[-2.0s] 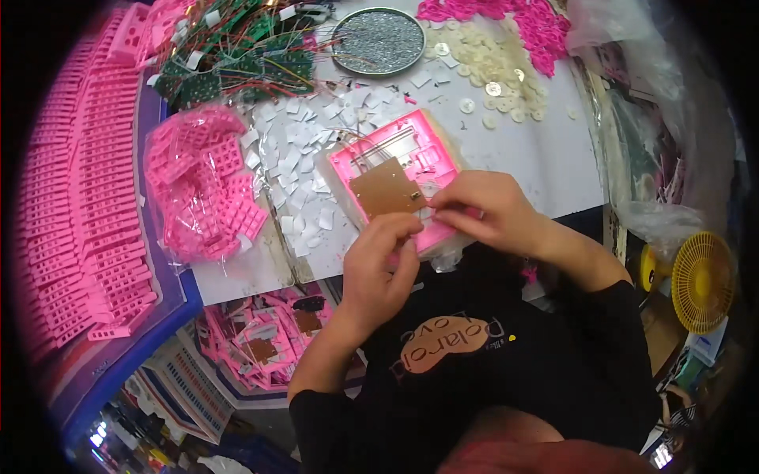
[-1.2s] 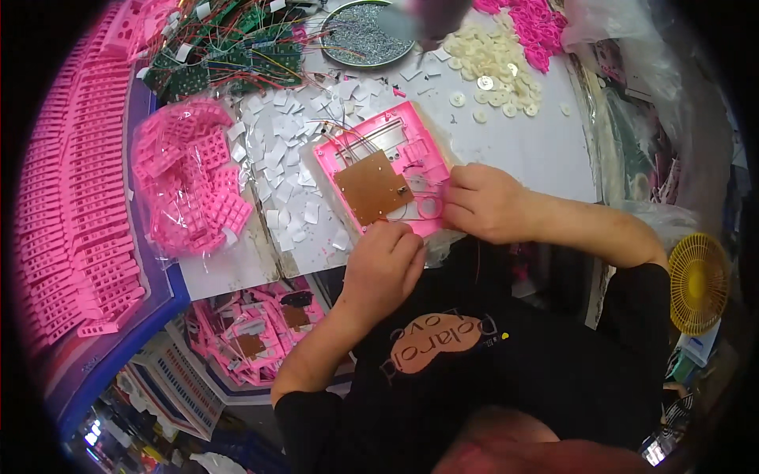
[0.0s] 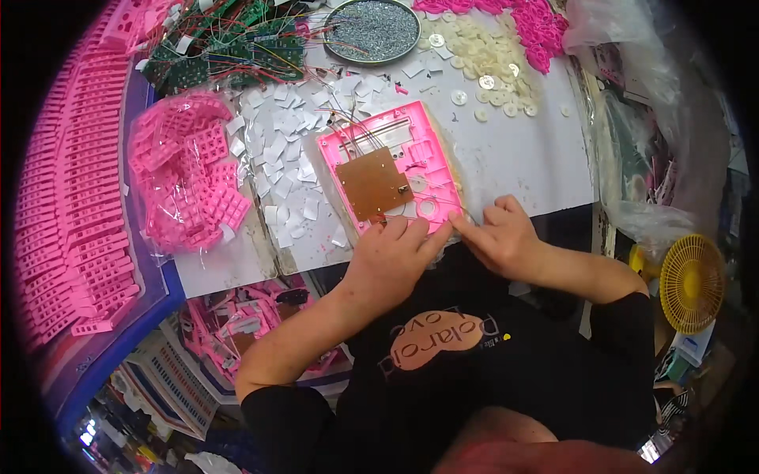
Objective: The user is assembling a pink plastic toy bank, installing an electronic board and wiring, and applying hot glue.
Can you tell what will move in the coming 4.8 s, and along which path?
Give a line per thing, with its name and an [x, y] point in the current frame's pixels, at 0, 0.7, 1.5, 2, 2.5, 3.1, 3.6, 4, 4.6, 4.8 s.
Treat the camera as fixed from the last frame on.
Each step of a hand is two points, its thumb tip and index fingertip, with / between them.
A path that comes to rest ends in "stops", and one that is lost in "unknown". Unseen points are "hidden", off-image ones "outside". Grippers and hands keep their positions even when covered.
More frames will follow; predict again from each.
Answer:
pink toy panel with brown circuit board: [389, 173] [393, 185] [396, 186] [396, 181] [390, 187] [403, 188] stops
left hand: [421, 256]/[445, 224] [346, 141]/[328, 121] [345, 135]/[341, 131] [381, 153]/[380, 150] [398, 161]/[396, 155] [385, 146]/[375, 140] stops
right hand: [470, 239]/[453, 217] [379, 143]/[387, 135] [377, 119]/[374, 108] [419, 193]/[415, 185] [420, 188]/[416, 177] [404, 148]/[405, 135] [408, 150]/[409, 141] [408, 153]/[406, 143] [419, 157]/[410, 152] [423, 165]/[416, 158]

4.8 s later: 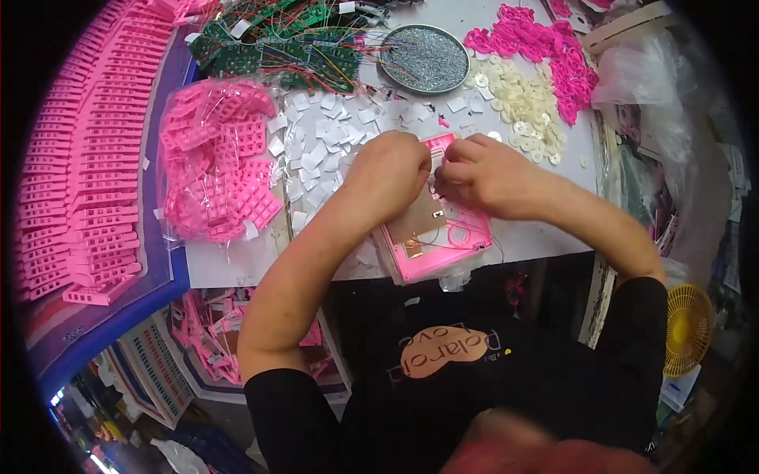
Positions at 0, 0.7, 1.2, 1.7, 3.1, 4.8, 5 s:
black and gray plastic mechanism: hidden hidden hidden hidden [398, 7] [408, 212] [407, 213]
left hand: [421, 172]/[418, 167] [421, 169]/[419, 163] [382, 154]/[376, 149] [399, 174]/[394, 171] [386, 188]/[383, 183] [390, 204]/[390, 198] [392, 211]/[395, 202]
right hand: [455, 198]/[450, 190] [451, 196]/[438, 182] [440, 177]/[429, 163] [414, 174]/[419, 160] outside [440, 217]/[412, 192] [441, 217]/[418, 196]

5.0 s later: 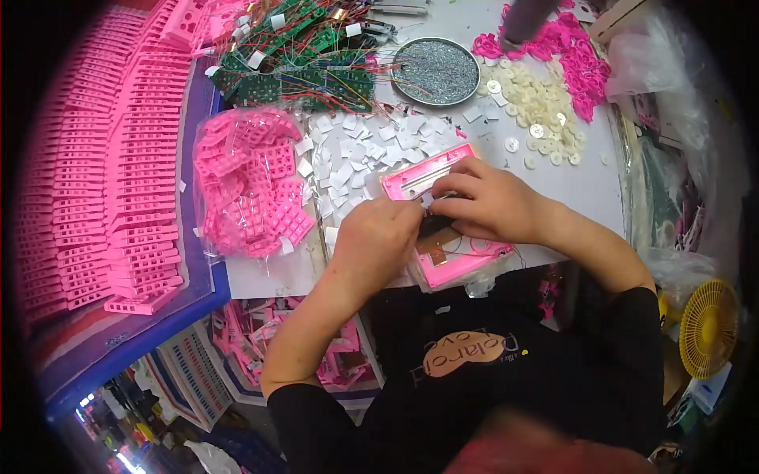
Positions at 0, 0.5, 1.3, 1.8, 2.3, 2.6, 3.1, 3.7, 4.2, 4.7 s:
black and gray plastic mechanism: [434, 223] [427, 226] [437, 225] [437, 222] [451, 213] [452, 213] [448, 216] [444, 218] [441, 214] [434, 224]
left hand: [416, 223]/[417, 214] [423, 211]/[414, 210] [422, 186]/[416, 181] [442, 90]/[434, 82] [427, 215]/[421, 208] [429, 214]/[423, 207] [422, 212]/[418, 206] [414, 216]/[416, 210] [411, 207]/[412, 199] [415, 201]/[411, 195]
right hand: [463, 225]/[439, 208] [459, 236]/[444, 211] [476, 227]/[466, 197] [583, 56]/[626, 22] [470, 225]/[450, 194] [469, 226]/[451, 200] [463, 225]/[456, 196] [463, 227]/[453, 196] [457, 226]/[447, 191] [433, 199]/[434, 184]

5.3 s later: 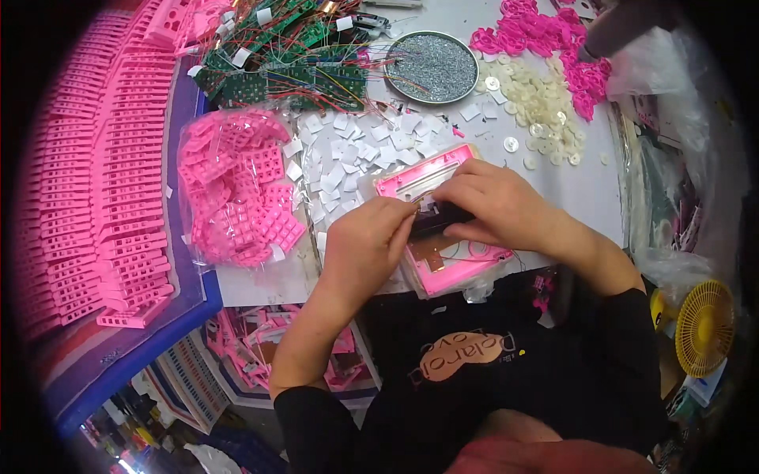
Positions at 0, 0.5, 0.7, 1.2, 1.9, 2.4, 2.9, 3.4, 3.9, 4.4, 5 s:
black and gray plastic mechanism: [436, 218] [434, 223] [433, 226] [427, 233] [428, 230] [433, 232] [452, 218] [452, 218] [452, 218] [436, 228] [423, 224]
electric screwdriver: [623, 26] [623, 26] [623, 26] [623, 26] [623, 26] [558, 13] [503, 12] [621, 61] [643, 247] [612, 217] [568, 251]
left hand: [410, 216]/[410, 205] [412, 218]/[412, 216] [412, 223]/[414, 219] [420, 216]/[413, 210] [425, 219]/[418, 215] [426, 214]/[416, 206] [445, 75]/[432, 75] [454, 126]/[446, 119] [456, 240]/[454, 234] [436, 249]/[412, 216] [432, 246]/[419, 222]
right hand: [456, 234]/[440, 198] [455, 236]/[435, 208] [455, 238]/[438, 212] [456, 238]/[444, 214] [467, 238]/[450, 208] [471, 240]/[444, 215] outside [563, 74]/[533, 15] [530, 292]/[527, 238] [499, 246]/[496, 197] [465, 261]/[459, 228]

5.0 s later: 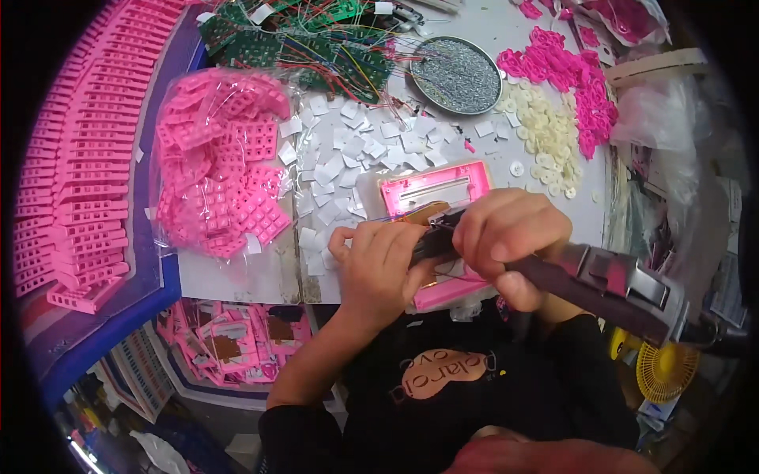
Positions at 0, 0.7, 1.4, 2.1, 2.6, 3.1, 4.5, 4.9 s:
pink toy panel with brown circuit board: [444, 235] [444, 235] [449, 240] [454, 243] [464, 239] stops
black and gray plastic mechanism: [436, 237] [426, 239] [455, 191] [418, 197] [472, 190] [472, 190] [477, 188] [470, 187]
electric screwdriver: [593, 288] [583, 288] [620, 156] [621, 76] [619, 128] [596, 47] [647, 200] [550, 139]
left hand: [427, 259]/[420, 233] [431, 262]/[422, 231] [424, 237]/[408, 194] [420, 239]/[415, 196] [423, 188]/[424, 162] [460, 67]/[455, 63] [450, 207]/[453, 186] [440, 203]/[442, 181]
right hand: [497, 288]/[500, 252] [467, 300]/[452, 245] [453, 163]/[456, 173] [446, 203]/[426, 188] [537, 145]/[522, 116] [580, 60]/[536, 6] [552, 187]/[560, 155] [468, 153]/[475, 141]

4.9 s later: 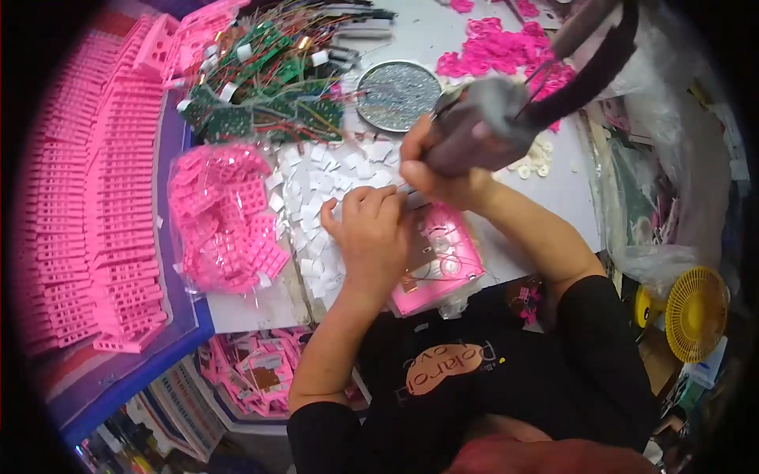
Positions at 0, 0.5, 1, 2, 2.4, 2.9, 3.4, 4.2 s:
pink toy panel with brown circuit board: [425, 246] [302, 374] hidden hidden hidden hidden hidden hidden
black and gray plastic mechanism: [410, 198] [257, 358] hidden hidden hidden hidden hidden hidden
electric screwdriver: [477, 130] [397, 1] stops
magenta plastic ornament: hidden hidden [492, 56] hidden hidden [437, 243] stops
stack of pink plastic panels: [155, 46] [155, 46] [155, 46] [155, 46] [155, 46] [155, 46] [151, 50] [143, 55]
left hand: [407, 216]/[402, 197] [263, 360]/[242, 334] [403, 280]/[401, 273] [286, 376]/[256, 367] [247, 357]/[229, 358] [436, 308]/[435, 276] [408, 310]/[420, 262] [165, 82]/[153, 83]
right hand: [395, 172]/[402, 159] [486, 71]/[482, 50] [488, 64]/[494, 64] [591, 116]/[587, 116] [571, 174]/[568, 173] [446, 230]/[452, 223] [437, 233]/[438, 219] [512, 201]/[513, 196]

